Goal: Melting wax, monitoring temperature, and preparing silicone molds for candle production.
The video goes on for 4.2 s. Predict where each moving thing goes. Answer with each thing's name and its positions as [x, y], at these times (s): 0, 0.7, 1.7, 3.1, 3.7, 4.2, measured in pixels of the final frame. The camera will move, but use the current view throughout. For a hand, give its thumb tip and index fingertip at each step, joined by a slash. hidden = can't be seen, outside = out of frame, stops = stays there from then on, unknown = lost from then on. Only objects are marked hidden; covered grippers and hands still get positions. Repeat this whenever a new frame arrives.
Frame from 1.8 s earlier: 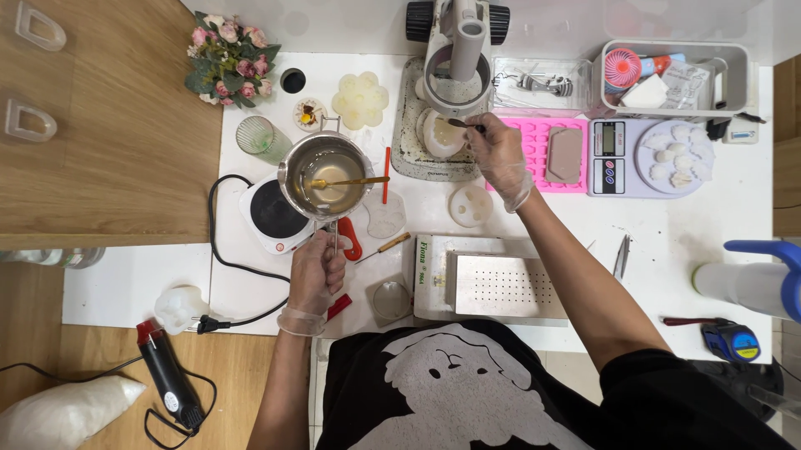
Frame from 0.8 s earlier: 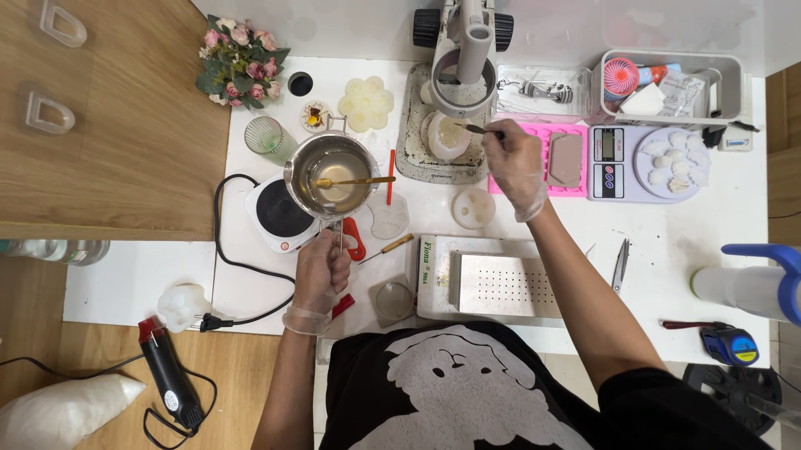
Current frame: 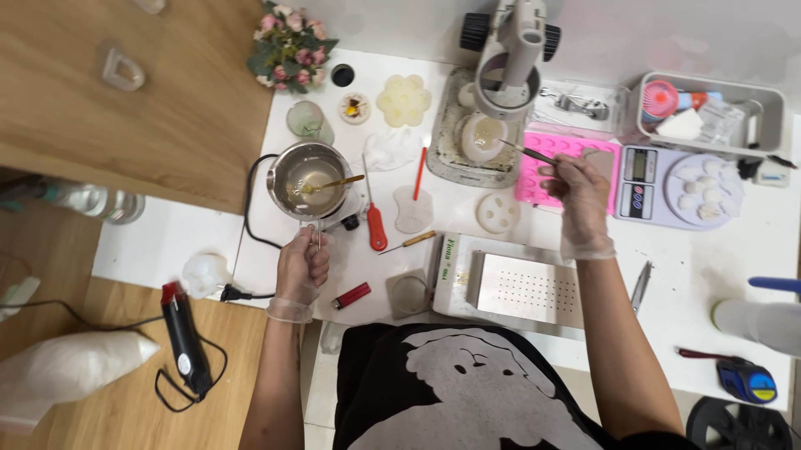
steel melting pot with gold spoon: [309, 181] [286, 177] [266, 104] [281, 106] stops
dark pointed tweezers: [536, 155] [545, 188] [551, 206] [577, 214] [559, 241] [547, 245]
left hand: [303, 228]/[325, 241] [282, 214]/[299, 233] [250, 142]/[265, 167] [166, 224]/[160, 221] [528, 233]/[539, 210] [529, 229]/[538, 223]
right hand: [562, 164]/[555, 158] [579, 201]/[571, 197] [587, 215]/[575, 211] [610, 236]/[602, 228] [593, 269]/[578, 256] [577, 271]/[559, 258]

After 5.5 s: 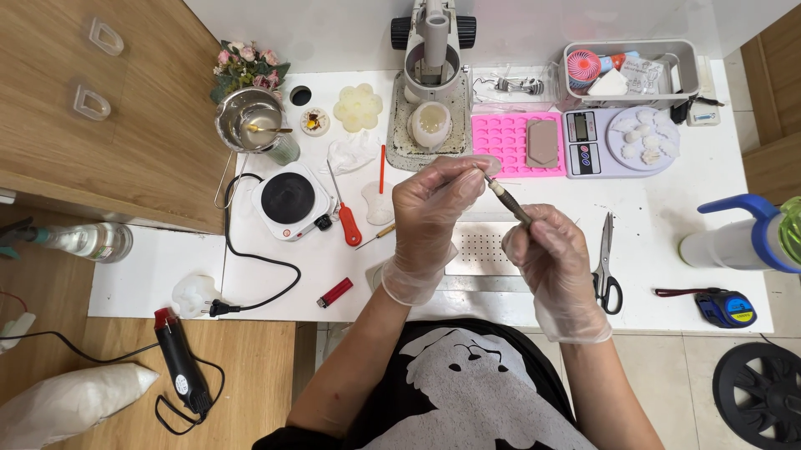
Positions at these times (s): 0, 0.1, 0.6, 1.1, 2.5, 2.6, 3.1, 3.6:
dark pointed tweezers: [507, 199] [509, 199] [503, 200] [506, 192] [535, 203] [531, 211] [463, 198] hidden
left hand: [476, 176]/[481, 164] [476, 177]/[482, 165] [468, 173]/[476, 164] [397, 162]/[409, 159] [237, 284]/[236, 273] [220, 311]/[218, 298] outside outside
right hand: [534, 222]/[521, 218] [543, 217]/[521, 214] [531, 221]/[514, 218] [541, 216]/[521, 208] [555, 211]/[551, 203] [552, 219]/[548, 211] [494, 175]/[493, 175] [332, 207]/[333, 205]

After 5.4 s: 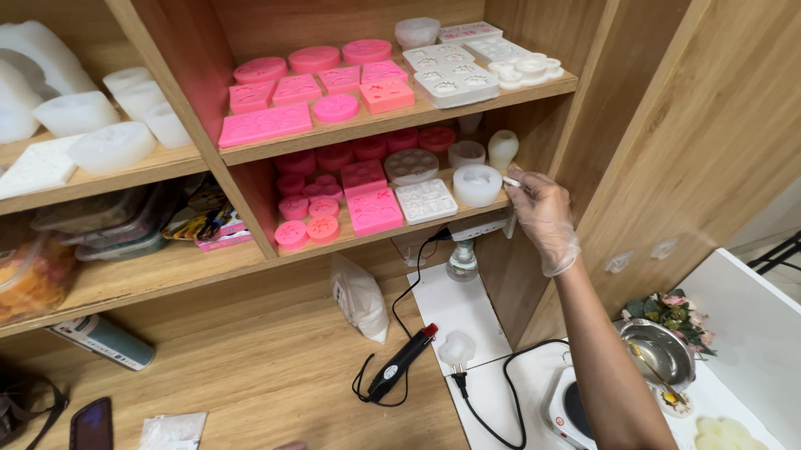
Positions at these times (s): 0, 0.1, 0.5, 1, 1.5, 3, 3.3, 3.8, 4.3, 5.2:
small white round piece: [511, 181] [511, 182] [470, 227] [367, 279] [323, 306] [366, 334] [372, 339] [376, 336] [382, 338] [390, 371]
small white round piece: hidden hidden [457, 237] [340, 298] [320, 309] [369, 330] [372, 336] [380, 334] [384, 348] [385, 377]
right hand: [512, 188]/[512, 169] [510, 189]/[512, 171] [468, 245]/[462, 220] [378, 298]/[365, 267] [335, 333]/[328, 304] [378, 357]/[369, 331] [380, 364]/[376, 338] [384, 362]/[381, 340] [382, 374]/[386, 331] [382, 393]/[396, 359]

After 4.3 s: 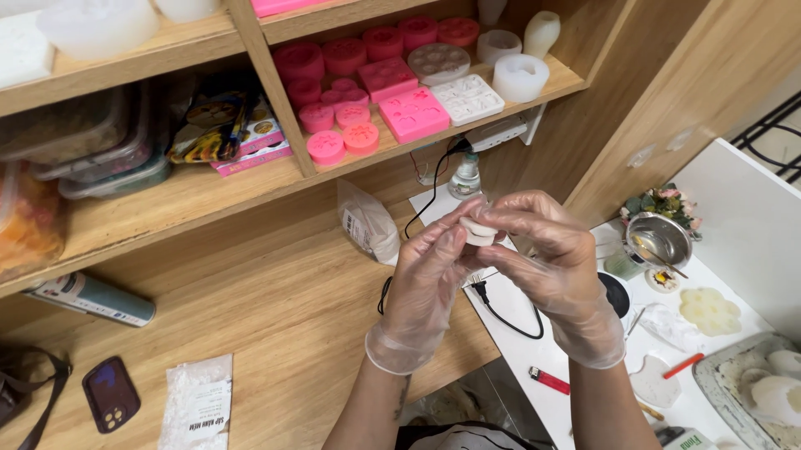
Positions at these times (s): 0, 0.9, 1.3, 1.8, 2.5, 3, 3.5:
small white round piece: [479, 226] [487, 257] [551, 256] [607, 218] [608, 188] [612, 151] [583, 68]
small white round piece: [477, 238] [484, 264] [547, 262] [599, 225] [596, 192] [599, 161] hidden
left hand: [456, 228]/[479, 201] [481, 276]/[484, 233] [536, 263]/[543, 236] [598, 238]/[601, 195] [607, 208]/[604, 140] [606, 172]/[592, 140] [504, 220]/[506, 207]
right hand: [482, 260]/[483, 219] [485, 278]/[495, 245] [549, 271]/[561, 242] [605, 237]/[625, 207] [624, 203]/[628, 179] [611, 180]/[624, 141] [590, 80]/[589, 55]

